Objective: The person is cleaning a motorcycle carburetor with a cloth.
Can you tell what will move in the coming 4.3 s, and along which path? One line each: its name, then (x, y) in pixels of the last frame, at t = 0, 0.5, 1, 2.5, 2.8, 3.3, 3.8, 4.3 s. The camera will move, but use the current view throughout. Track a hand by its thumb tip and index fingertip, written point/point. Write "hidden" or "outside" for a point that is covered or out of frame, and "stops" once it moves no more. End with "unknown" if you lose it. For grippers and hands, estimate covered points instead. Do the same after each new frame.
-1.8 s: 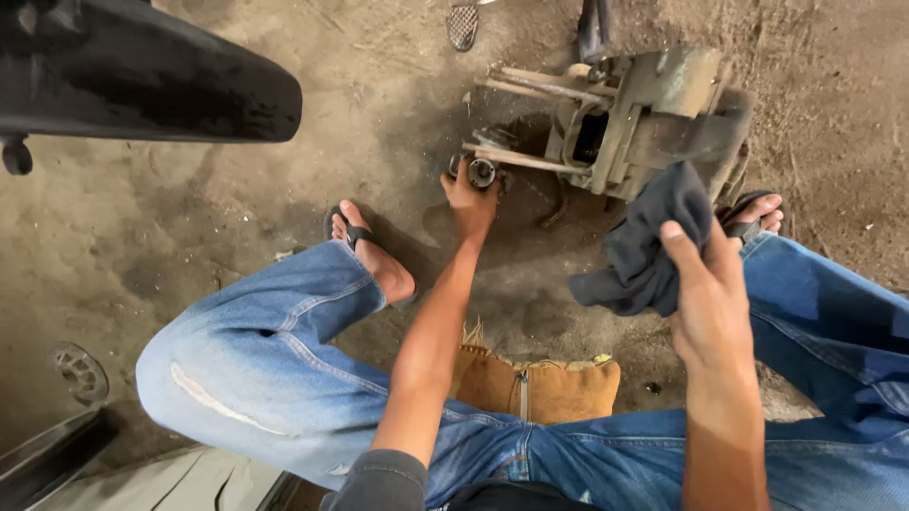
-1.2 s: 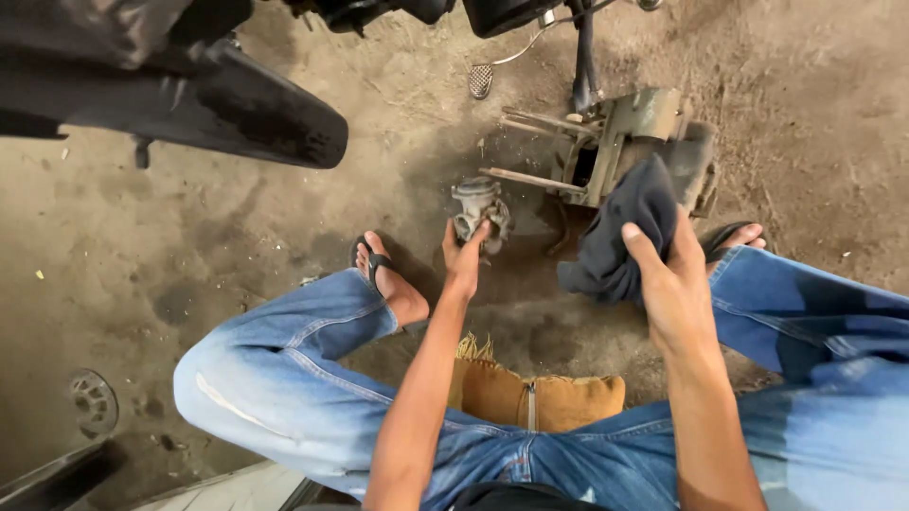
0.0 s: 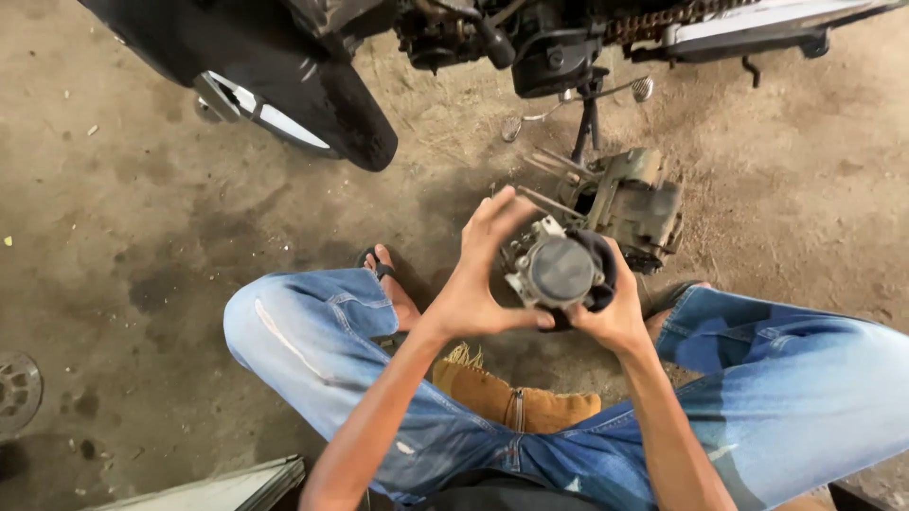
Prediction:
grey metal carburetor: (552, 268) (539, 270) (528, 258) (529, 267) stops
dark grey cloth: (599, 274) (581, 274) (587, 276) (597, 286) (580, 288) (597, 288) (561, 282) (584, 295)
left hand: (548, 323)/(525, 208) (567, 302)/(562, 211) (551, 286)/(549, 214) (533, 287)/(544, 221) (533, 283)/(542, 222) (537, 288)/(544, 225) stops
right hand: (563, 302)/(577, 236) (549, 305)/(567, 241) (622, 253)/(586, 236) (606, 278)/(615, 263) (538, 315)/(532, 289) (567, 298)/(549, 267) (559, 312)/(547, 269) (547, 323)/(539, 283)

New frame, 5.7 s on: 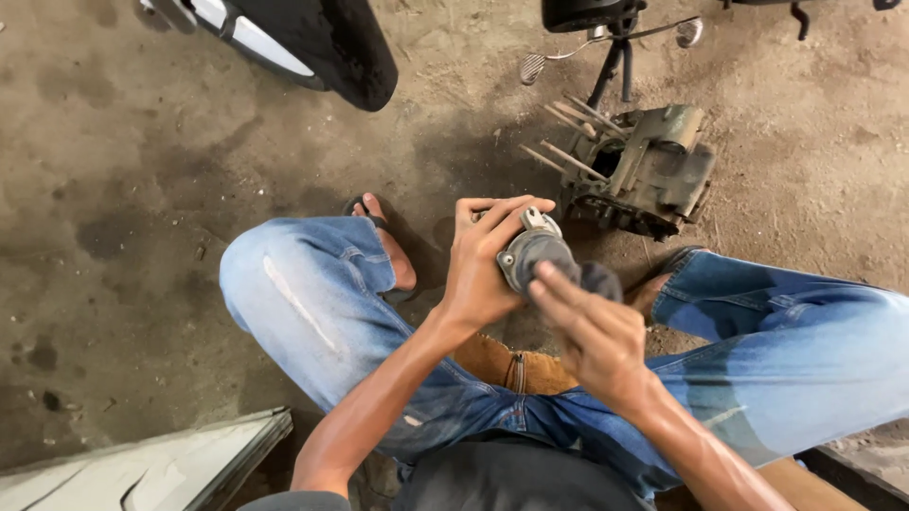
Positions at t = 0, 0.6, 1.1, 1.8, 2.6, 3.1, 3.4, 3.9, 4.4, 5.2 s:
dark grey cloth: (592, 281) (596, 281) (603, 280) (566, 292) (608, 276) (604, 276) (604, 279) (606, 283) (572, 302) (599, 277)
right hand: (550, 309)/(538, 286) (549, 309)/(543, 283) (545, 304)/(540, 277) (561, 285)/(557, 254) (555, 302)/(538, 271) (554, 312)/(529, 288) (556, 308)/(542, 282) (560, 311)/(547, 290) (572, 300)/(561, 275) (553, 292)/(544, 266)

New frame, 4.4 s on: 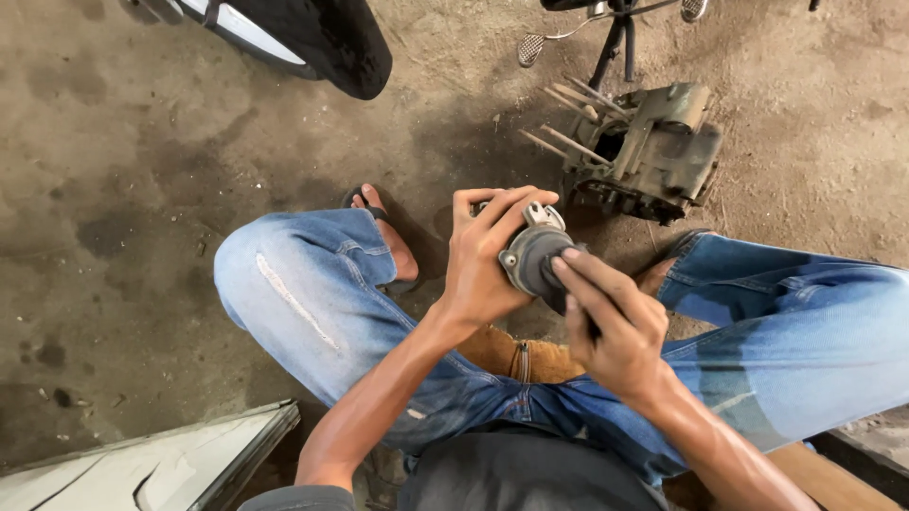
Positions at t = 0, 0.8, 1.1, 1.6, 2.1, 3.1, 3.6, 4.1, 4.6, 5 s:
dark grey cloth: (572, 291) (600, 265) (575, 294) (592, 265) (597, 256) (574, 291) (564, 299) (609, 275) (569, 295) (591, 274)
left hand: (549, 269)/(553, 201) (545, 265)/(549, 197) (543, 264)/(549, 197) (541, 260)/(544, 195) (542, 285)/(552, 220) (552, 292)/(551, 228) (549, 281)/(547, 214) (547, 273)/(549, 211) (548, 282)/(548, 217) (547, 283)/(556, 221)
right hand: (573, 289)/(560, 263) (553, 281)/(542, 255) (557, 272)/(547, 245) (544, 297)/(526, 277) (548, 282)/(526, 258) (585, 274)/(564, 241) (567, 277)/(542, 244) (550, 293)/(538, 256) (566, 268)/(548, 229) (564, 274)/(548, 239)

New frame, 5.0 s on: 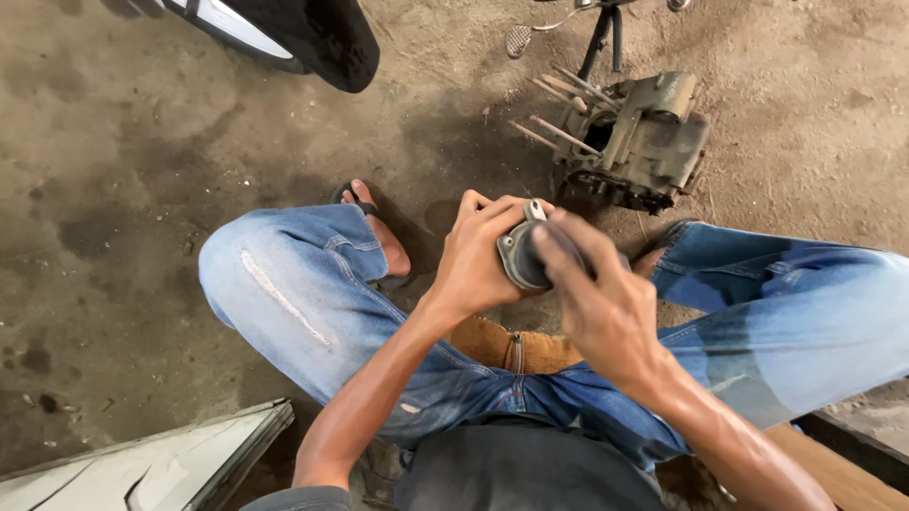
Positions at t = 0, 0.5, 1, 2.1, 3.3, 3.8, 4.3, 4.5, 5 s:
dark grey cloth: (582, 265) (554, 283) (597, 260) (572, 290) (580, 284) (583, 294) (597, 289) (603, 287) (586, 292)
left hand: (539, 276)/(547, 213) (537, 274)/(548, 209) (537, 272)/(547, 207) (546, 278)/(550, 212) (548, 285)/(550, 216) (546, 289)/(554, 216) (540, 278)/(551, 208) (545, 279)/(557, 197) (548, 275)/(547, 213)
right hand: (555, 267)/(539, 231) (556, 271)/(538, 241) (548, 286)/(531, 255) (557, 263)/(546, 233) (573, 257)/(559, 231) (562, 277)/(544, 255) (554, 303)/(542, 280) (573, 263)/(568, 237) (572, 280)/(565, 258)

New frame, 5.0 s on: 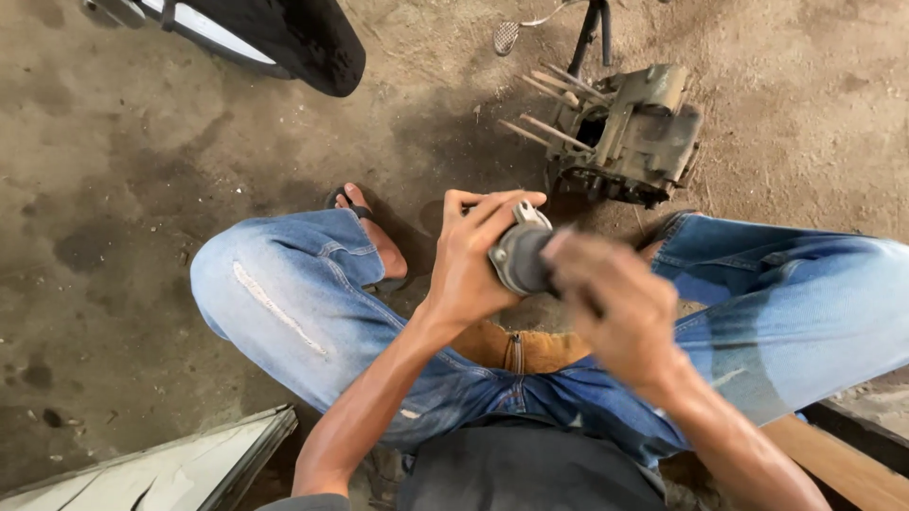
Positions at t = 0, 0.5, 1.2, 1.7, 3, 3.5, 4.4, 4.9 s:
grey metal carburetor: (523, 253) (523, 247) (516, 242) (527, 229) stops
dark grey cloth: (582, 291) (592, 295) (600, 269) (601, 255) (592, 266) (596, 267) (595, 264) (588, 263)
left hand: (544, 275)/(540, 212) (545, 288)/(546, 217) (547, 269)/(551, 216) (561, 266)/(532, 177) (551, 258)/(548, 228) (558, 258)/(555, 227) stops
right hand: (569, 279)/(559, 257) (564, 271)/(567, 258) (562, 263)/(571, 247) (578, 229)/(595, 228) (561, 244)/(563, 234) (559, 248)/(560, 239) (566, 251)/(568, 234) (556, 255)/(551, 235)

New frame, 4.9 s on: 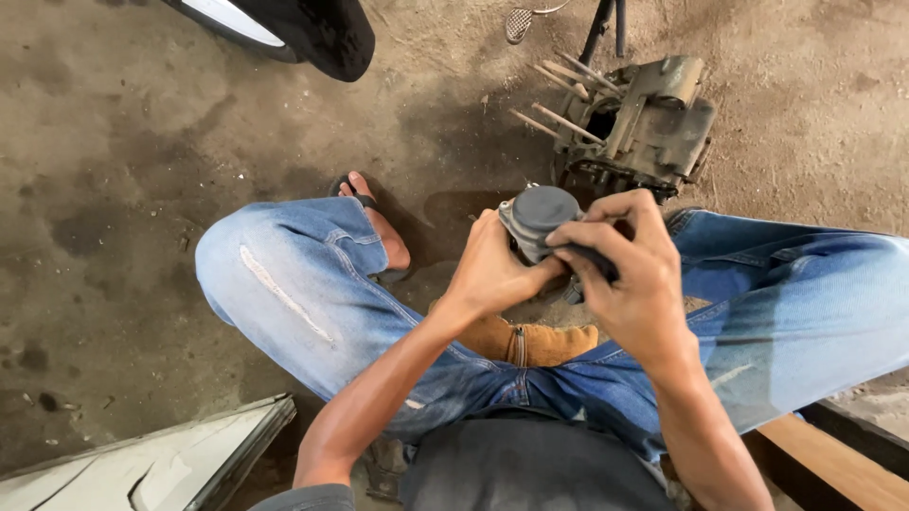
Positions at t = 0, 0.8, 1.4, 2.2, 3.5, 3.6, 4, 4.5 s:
grey metal carburetor: (540, 226) (542, 226) (539, 224) (539, 230) (545, 225) (541, 225) (523, 222) (574, 231)
dark grey cloth: (598, 261) (609, 265) (607, 262) (609, 267) (587, 274) (597, 269) (583, 268) (616, 272)
left hand: (564, 259)/(563, 229) (562, 261)/(553, 222) (564, 258)/(554, 222) (565, 263)/(559, 233) (556, 256)/(552, 226) (558, 256)/(557, 224) (549, 226)/(548, 211) (570, 287)/(559, 185)
right hand: (565, 252)/(562, 231) (579, 250)/(579, 234) (580, 240)/(584, 230) (587, 245)/(592, 232) (560, 254)/(566, 237) (573, 245)/(579, 231) (556, 267)/(575, 225) (619, 239)/(619, 212)

